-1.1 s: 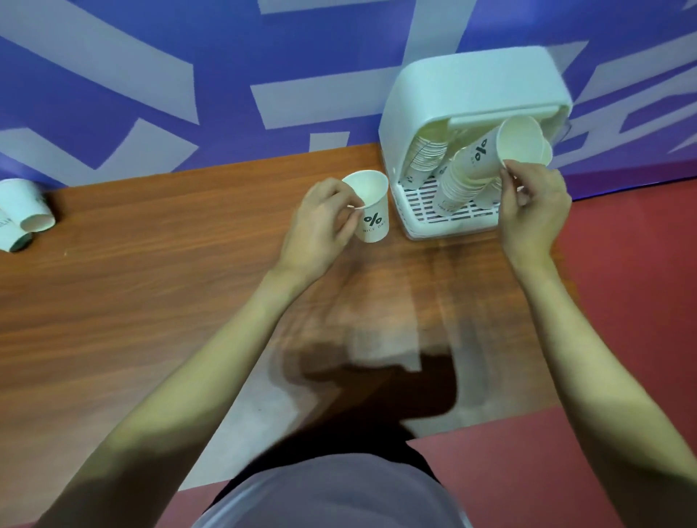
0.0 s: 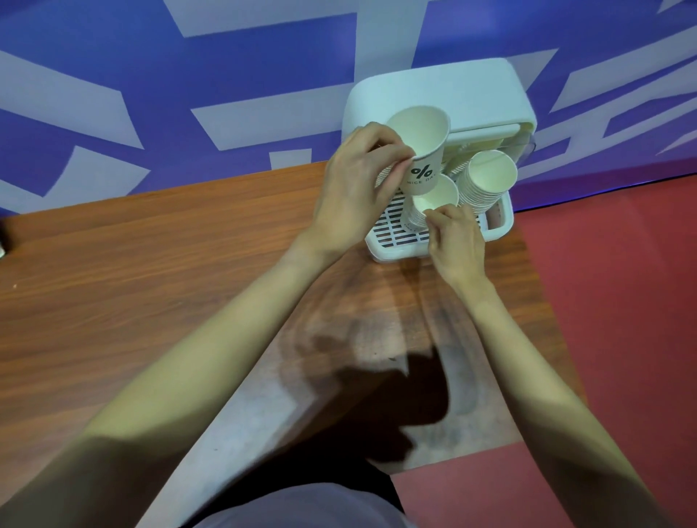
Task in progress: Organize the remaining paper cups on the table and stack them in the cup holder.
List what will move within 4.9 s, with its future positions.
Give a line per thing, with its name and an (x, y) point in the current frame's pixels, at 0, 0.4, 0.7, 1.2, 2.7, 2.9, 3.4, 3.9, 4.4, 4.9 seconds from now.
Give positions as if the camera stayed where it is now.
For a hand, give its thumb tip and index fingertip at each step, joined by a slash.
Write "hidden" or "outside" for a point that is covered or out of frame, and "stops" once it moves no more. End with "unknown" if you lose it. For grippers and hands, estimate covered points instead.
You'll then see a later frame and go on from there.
white paper cup with percent logo: (419, 148) (450, 164) (454, 169) (426, 177) (444, 196) stops
left hand: (407, 156)/(407, 157) (435, 190)/(437, 187) (438, 195)/(440, 194) (423, 201)/(418, 199) (252, 296)/(240, 270) (158, 329)/(146, 300) outside outside outside outside
right hand: (438, 224)/(430, 225) (459, 244)/(464, 217) (456, 263)/(462, 236) (442, 225)/(455, 191) (336, 306)/(344, 268) (256, 321)/(259, 280) (64, 314)/(66, 273) outside outside outside

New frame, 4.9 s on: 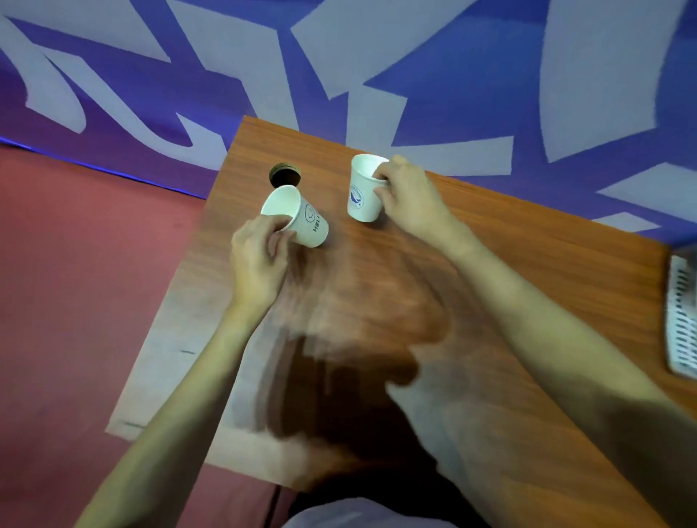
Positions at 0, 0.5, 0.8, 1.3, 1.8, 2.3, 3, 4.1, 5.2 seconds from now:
white paper cup with HELLO smiley: (296, 216) (472, 297) (584, 362) outside outside outside outside outside outside
white paper cup with blue logo: (367, 188) (558, 332) (673, 397) outside outside outside hidden hidden hidden
left hand: (287, 231)/(289, 225) (471, 325)/(474, 318) (593, 394)/(598, 388) outside outside outside outside outside outside
right hand: (383, 184)/(380, 181) (585, 353)/(579, 343) outside outside outside outside outside outside outside

